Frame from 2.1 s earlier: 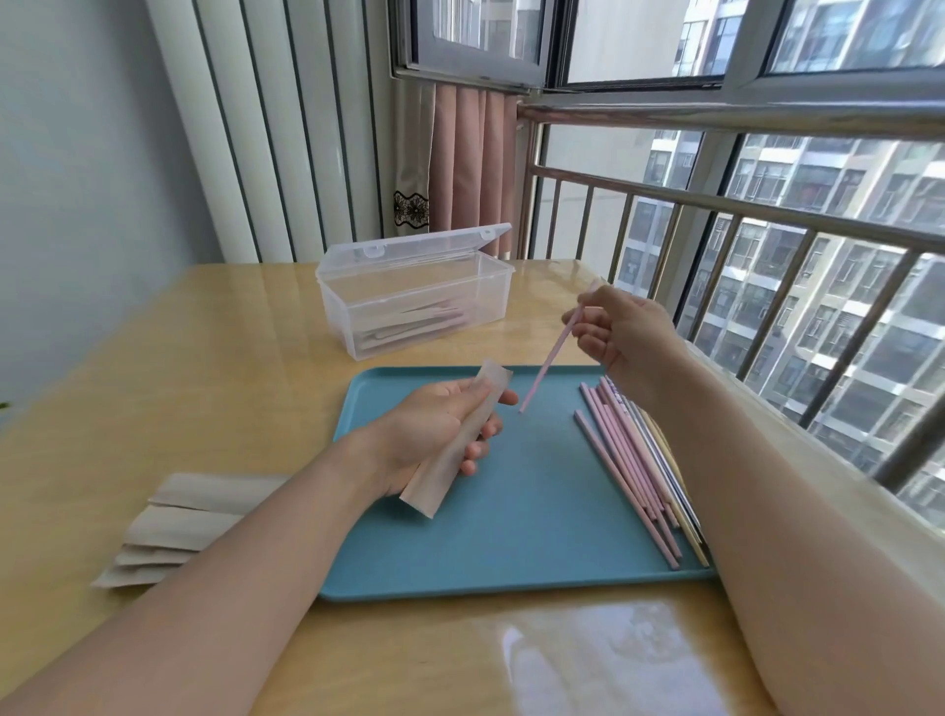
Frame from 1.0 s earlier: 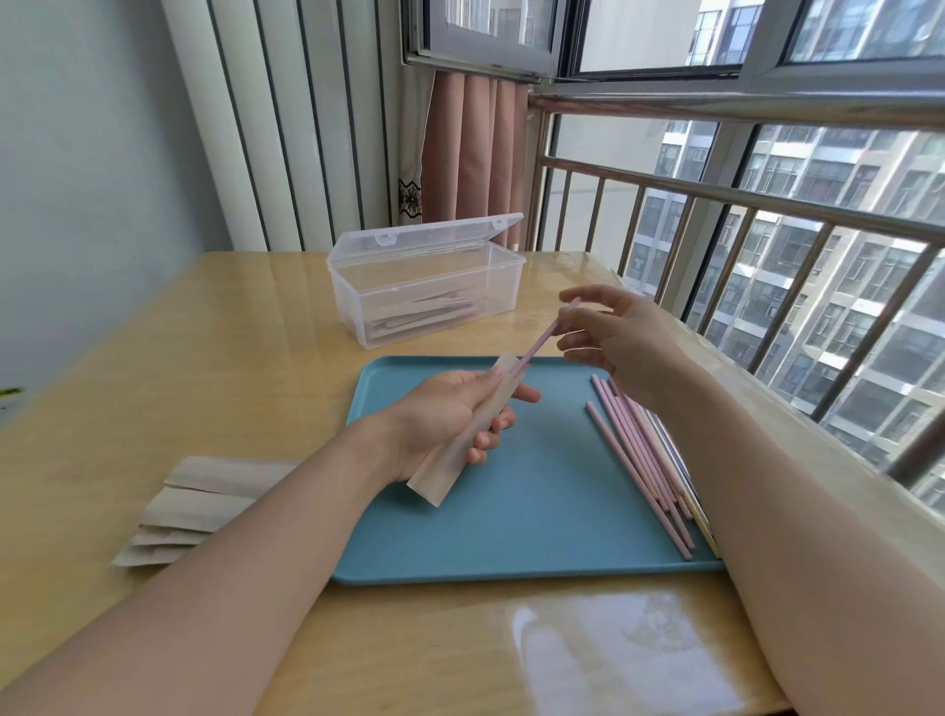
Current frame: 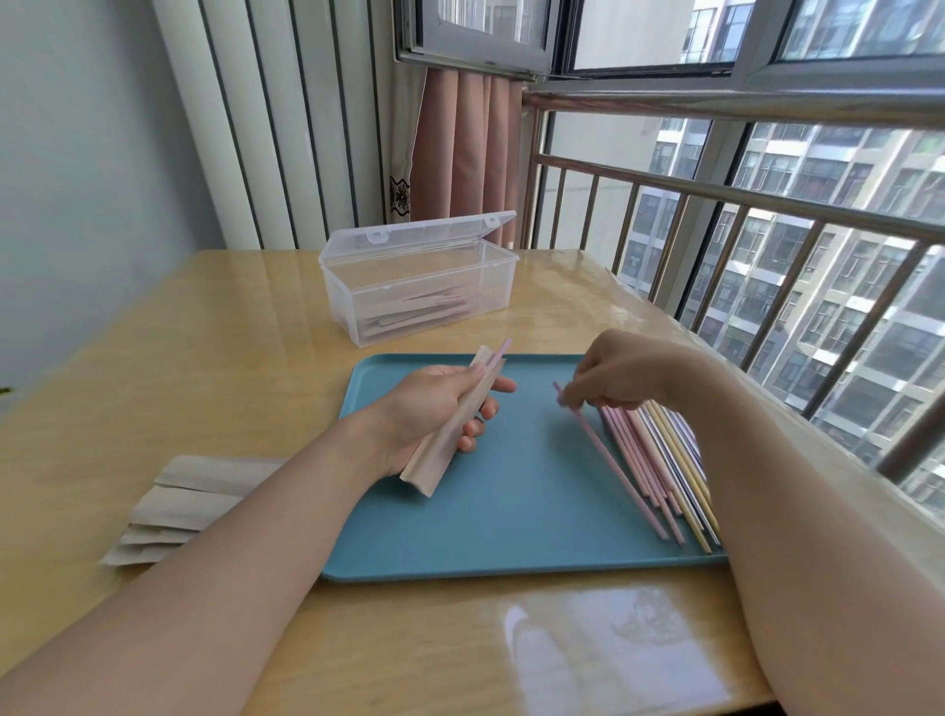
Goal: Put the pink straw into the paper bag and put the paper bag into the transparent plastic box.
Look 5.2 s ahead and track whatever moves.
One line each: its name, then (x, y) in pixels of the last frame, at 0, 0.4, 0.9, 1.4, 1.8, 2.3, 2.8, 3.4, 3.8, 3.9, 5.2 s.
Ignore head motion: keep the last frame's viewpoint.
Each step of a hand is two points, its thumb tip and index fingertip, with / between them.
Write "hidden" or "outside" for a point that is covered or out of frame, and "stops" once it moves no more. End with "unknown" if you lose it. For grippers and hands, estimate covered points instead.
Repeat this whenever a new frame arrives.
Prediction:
brown paper bag: (452, 422) (453, 429) (455, 431) (442, 423) (436, 423) (434, 240) (387, 296) hidden hidden hidden hidden
pink straw: (467, 402) (474, 408) (477, 409) (459, 400) (446, 409) (443, 240) hidden hidden hidden hidden hidden
pink straw: (610, 459) (558, 321) (547, 334) (463, 391) (445, 406) (437, 236) hidden hidden hidden hidden hidden
left hand: (484, 363)/(511, 394) (492, 372)/(522, 404) (498, 375)/(526, 405) (477, 360)/(508, 386) (478, 360)/(508, 389) (334, 292)/(354, 306) (293, 312)/(302, 335) (199, 351)/(246, 388) (166, 343)/(240, 365) (161, 341)/(233, 358) (475, 344)/(483, 392)
right hand: (564, 404)/(588, 413) (609, 280)/(598, 287) (591, 292)/(595, 276) (513, 329)/(505, 327) (502, 346)/(498, 349) (497, 236)/(498, 242) (417, 287)/(418, 286) (252, 501)/(271, 472) (227, 493)/(228, 468) (222, 495)/(216, 470) (577, 384)/(631, 385)

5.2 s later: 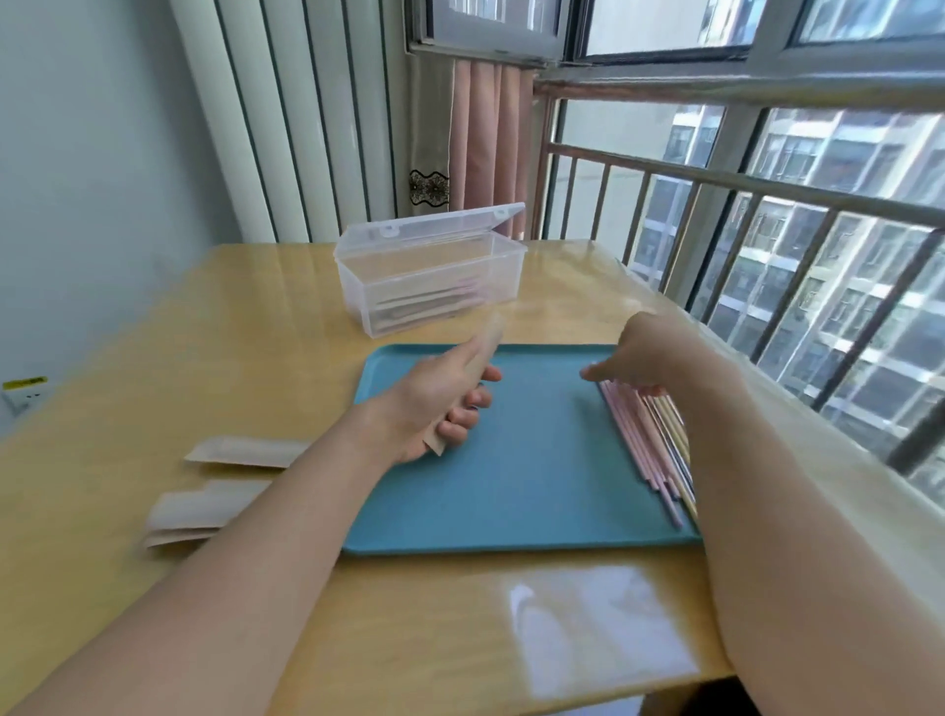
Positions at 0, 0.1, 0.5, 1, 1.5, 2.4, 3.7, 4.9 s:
brown paper bag: (462, 384) (452, 391) (459, 402) (464, 408) (468, 410) (462, 407) (467, 419) (470, 257)
pink straw: hidden hidden (624, 425) (576, 406) (573, 292) (481, 383) (482, 402) (481, 255)
pink straw: hidden hidden (619, 428) (587, 431) (587, 431) (587, 431) (567, 308) (476, 253)
left hand: (484, 334)/(491, 381) (471, 347)/(476, 380) (487, 368)/(496, 378) (479, 360)/(511, 385) (485, 361)/(520, 379) (480, 360)/(515, 378) (493, 376)/(518, 387) (352, 282)/(367, 289)
right hand: (583, 373)/(636, 374) (578, 391)/(633, 379) (586, 399)/(627, 384) (566, 377)/(583, 393) (594, 270)/(586, 274) (524, 310)/(514, 322) (594, 279)/(589, 285) (538, 250)/(534, 254)

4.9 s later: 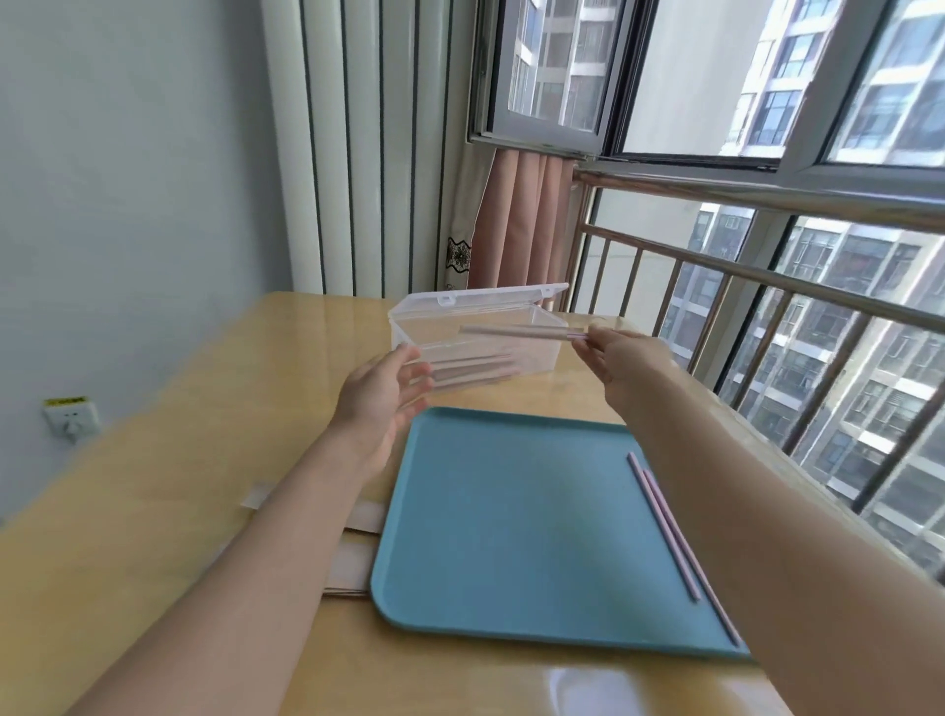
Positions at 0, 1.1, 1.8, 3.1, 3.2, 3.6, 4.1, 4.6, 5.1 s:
brown paper bag: hidden (359, 403) (550, 488) (536, 487) (535, 486) (534, 487) (530, 492) (539, 497) (539, 497)
pink straw: hidden hidden (655, 525) (587, 424) (567, 441) (553, 464) (550, 472) (561, 479) (563, 479)
pink straw: hidden hidden (695, 558) (695, 558) (695, 558) (695, 558) (674, 532) (650, 402) (646, 407)
left hand: (415, 350)/(426, 356) (339, 360)/(352, 390) (577, 430)/(591, 483) (567, 437)/(594, 465) (564, 435)/(591, 464) (566, 437)/(591, 466) (563, 443)/(586, 469) (575, 450)/(601, 481) (577, 449)/(601, 480)
right hand: (585, 333)/(581, 335) (360, 442)/(385, 440) (619, 480)/(668, 469) (625, 385)/(612, 377) (617, 385)/(597, 389) (607, 391)/(582, 418) (629, 457)/(640, 476) (696, 364)/(681, 367) (685, 369)/(670, 373)

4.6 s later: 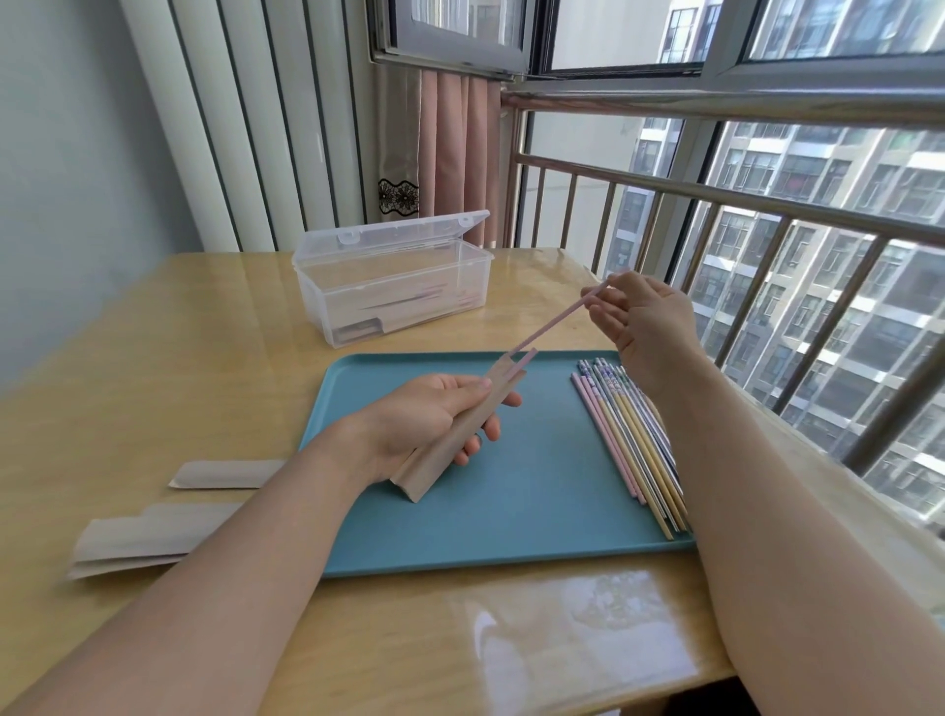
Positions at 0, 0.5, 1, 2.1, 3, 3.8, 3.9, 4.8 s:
brown paper bag: (456, 430) (456, 430) (451, 425) (394, 252) hidden hidden hidden hidden
brown paper bag: (239, 474) (239, 474) (239, 474) (239, 474) (233, 475) (224, 363) (288, 340) (445, 437)
pink straw: (477, 409) (479, 409) (470, 404) (404, 250) hidden hidden hidden hidden
pink straw: (560, 319) (557, 324) (489, 372) (391, 245) hidden hidden hidden hidden
left hand: (489, 378)/(518, 405) (490, 376)/(519, 404) (480, 371)/(508, 396) (353, 295)/(361, 314) (205, 380)/(220, 420) (234, 307)/(250, 301) (298, 280)/(328, 290) (477, 378)/(488, 388)
right hand: (610, 276)/(597, 282) (600, 283)/(588, 290) (530, 316)/(527, 313) (448, 225)/(456, 233) (262, 483)/(272, 465) (234, 355)/(236, 344) (290, 329)/(301, 314) (566, 402)/(606, 390)

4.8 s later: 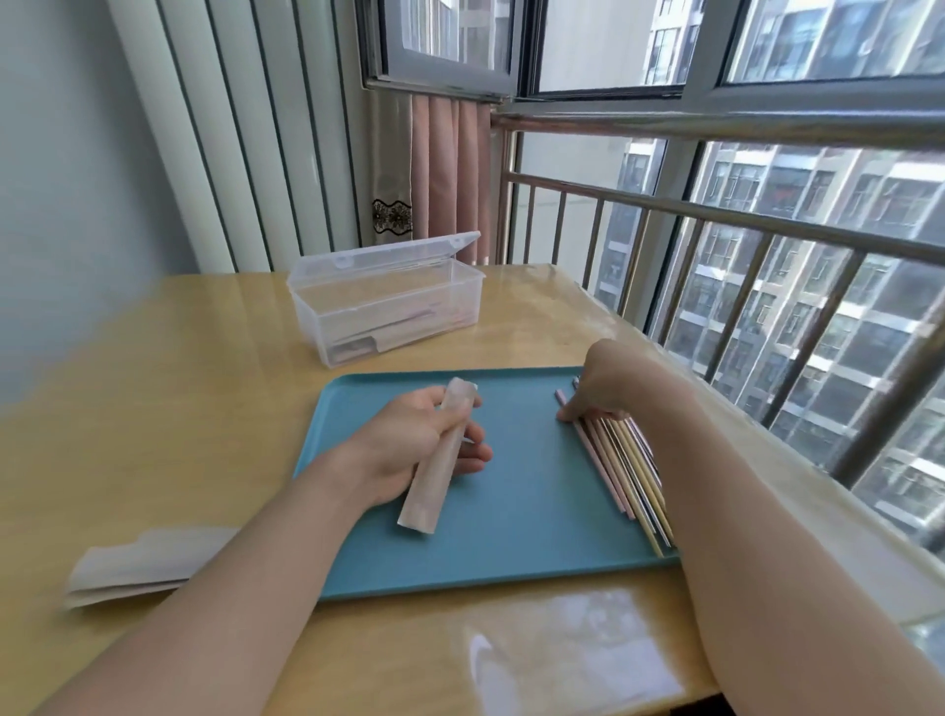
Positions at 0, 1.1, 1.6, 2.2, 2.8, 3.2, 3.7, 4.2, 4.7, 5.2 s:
brown paper bag: (439, 456) (438, 453) (432, 452) (432, 455) (439, 460) (440, 459) (437, 455) (425, 446) (406, 284) hidden
pink straw: (591, 450) (520, 348) (454, 420) (449, 431) (459, 435) (461, 431) (458, 426) (435, 427) (415, 280) hidden
pink straw: (602, 459) (602, 459) (602, 459) (587, 454) (538, 334) (538, 338) (477, 389) (434, 428) (404, 279) hidden
left hand: (470, 397)/(480, 407) (470, 388)/(502, 414) (464, 386)/(493, 411) (467, 390)/(487, 419) (477, 397)/(503, 423) (476, 395)/(507, 420) (467, 389)/(500, 411) (453, 382)/(475, 396) (311, 300)/(330, 328) (221, 428)/(222, 464)
right hand: (558, 419)/(596, 406) (536, 321)/(543, 305) (491, 345)/(474, 368) (553, 405)/(583, 409) (574, 305)/(574, 294) (577, 302)/(579, 291) (530, 325)/(524, 325) (480, 357)/(471, 359) (478, 274)/(476, 271) (191, 559)/(212, 514)

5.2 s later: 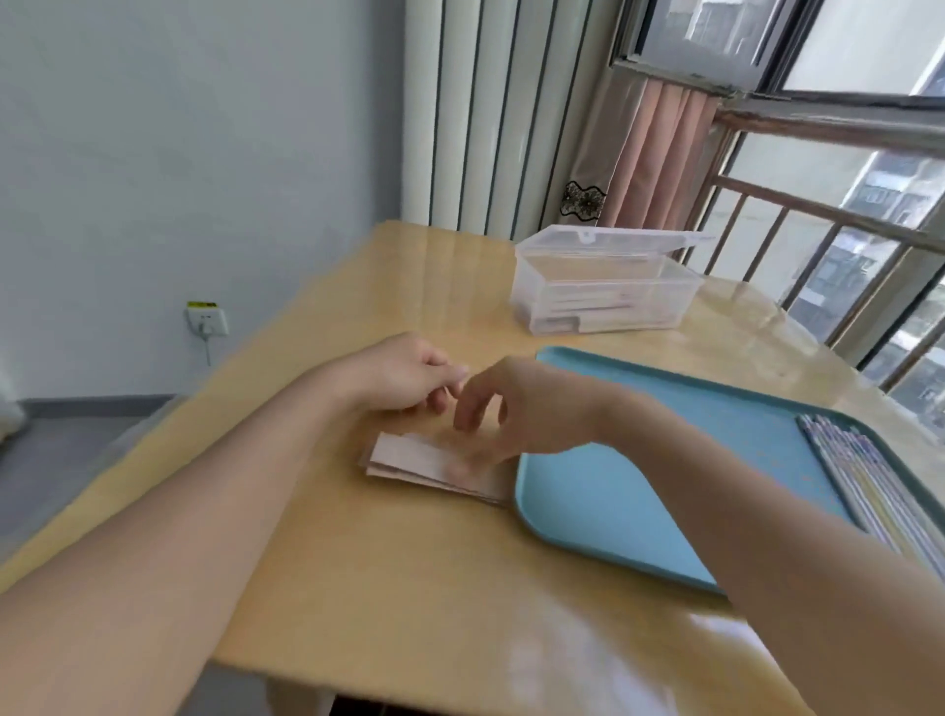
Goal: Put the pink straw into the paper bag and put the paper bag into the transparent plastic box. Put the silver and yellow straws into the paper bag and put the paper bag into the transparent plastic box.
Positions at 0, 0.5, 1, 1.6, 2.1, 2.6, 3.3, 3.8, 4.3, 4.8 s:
brown paper bag: (440, 462) (440, 474) (519, 354) (687, 452) (671, 467) (668, 462) (653, 457) (644, 451) (612, 428) (621, 438)
silver straw: hidden hidden hidden hidden (813, 491) (814, 362) (788, 370) (687, 407) (646, 390) (671, 406)
silver straw: hidden hidden hidden hidden (857, 512) (733, 477) (733, 477) (733, 477) (729, 484) (841, 374)
left hand: (467, 363)/(459, 395) (455, 336)/(469, 390) (472, 287)/(490, 340) (752, 384)/(734, 440) (721, 415)/(723, 436) (726, 394)/(744, 432) (711, 401)/(741, 437) (699, 394)/(725, 426) (657, 379)/(671, 400) (685, 397)/(692, 414)
right hand: (455, 468)/(461, 435) (452, 495)/(457, 456) (513, 357)/(534, 362) (820, 461)/(892, 464) (775, 443)/(809, 451) (857, 333)/(855, 326) (831, 343)/(887, 305) (774, 346)/(760, 353) (647, 455)/(692, 464) (790, 360)/(781, 372)

